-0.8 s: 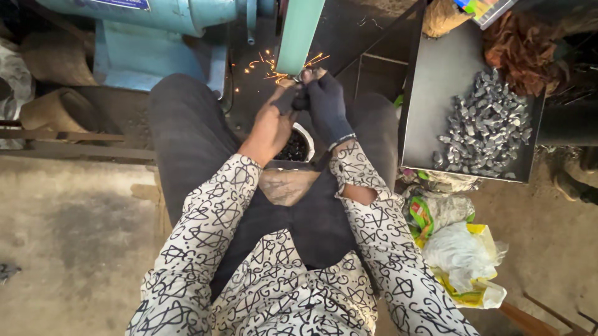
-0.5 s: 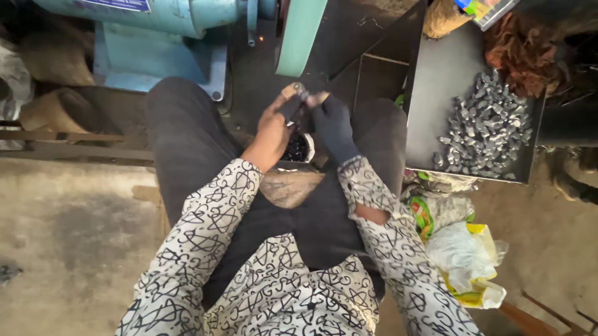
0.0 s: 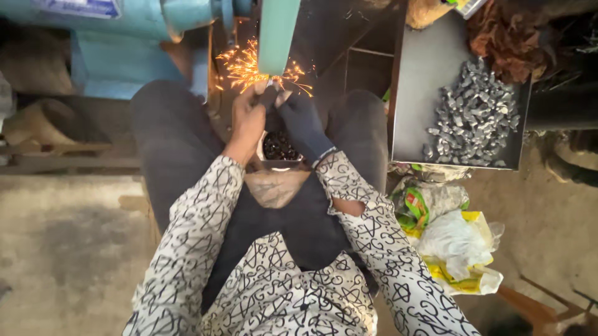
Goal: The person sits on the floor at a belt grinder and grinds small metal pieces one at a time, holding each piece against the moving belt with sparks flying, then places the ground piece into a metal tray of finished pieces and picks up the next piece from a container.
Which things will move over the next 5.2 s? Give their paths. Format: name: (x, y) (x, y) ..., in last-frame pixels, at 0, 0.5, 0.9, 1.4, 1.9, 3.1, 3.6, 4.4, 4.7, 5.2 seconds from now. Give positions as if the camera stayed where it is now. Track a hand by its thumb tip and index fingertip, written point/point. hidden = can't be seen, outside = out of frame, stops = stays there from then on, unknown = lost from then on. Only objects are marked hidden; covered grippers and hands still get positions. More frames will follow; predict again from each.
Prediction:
small metal piece: hidden hidden (270, 111) (269, 91) (274, 86) (276, 88) (280, 89) hidden hidden hidden
left hand: (269, 96)/(274, 84) (286, 154)/(300, 125) (256, 109)/(262, 98) (262, 93)/(267, 83) (267, 95)/(275, 91) (266, 99)/(272, 82) (273, 112)/(278, 85) (300, 159)/(313, 136) (311, 143)/(324, 130) (260, 103)/(265, 98)
right hand: (276, 97)/(269, 100) (438, 95)/(445, 83) (278, 110)/(279, 96) (275, 105)/(269, 112) (276, 95)/(276, 95) (282, 85)/(280, 83) (287, 103)/(290, 102) (423, 80)/(440, 62) (414, 82)/(418, 73) (276, 111)/(267, 116)

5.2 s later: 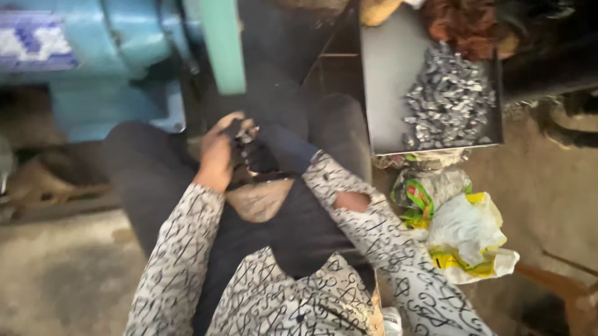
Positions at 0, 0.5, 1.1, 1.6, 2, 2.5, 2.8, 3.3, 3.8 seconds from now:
small metal piece: (245, 133) (245, 100) (247, 107) (253, 111) (250, 95) (244, 105) (246, 102) hidden hidden
left hand: (235, 123)/(239, 118) (243, 115)/(249, 100) (239, 116)/(241, 105) (250, 117)/(252, 106) (243, 113)/(248, 99) (246, 119)/(248, 105) (245, 112)/(249, 104) (265, 177)/(272, 152) (261, 151)/(264, 123)
right hand: (250, 128)/(243, 135) (251, 100)/(250, 109) (253, 106)/(253, 114) (262, 110)/(256, 121) (259, 89)/(254, 91) (253, 118)/(251, 120) (253, 114)/(258, 119) (415, 91)/(413, 86) (330, 80)/(329, 76)

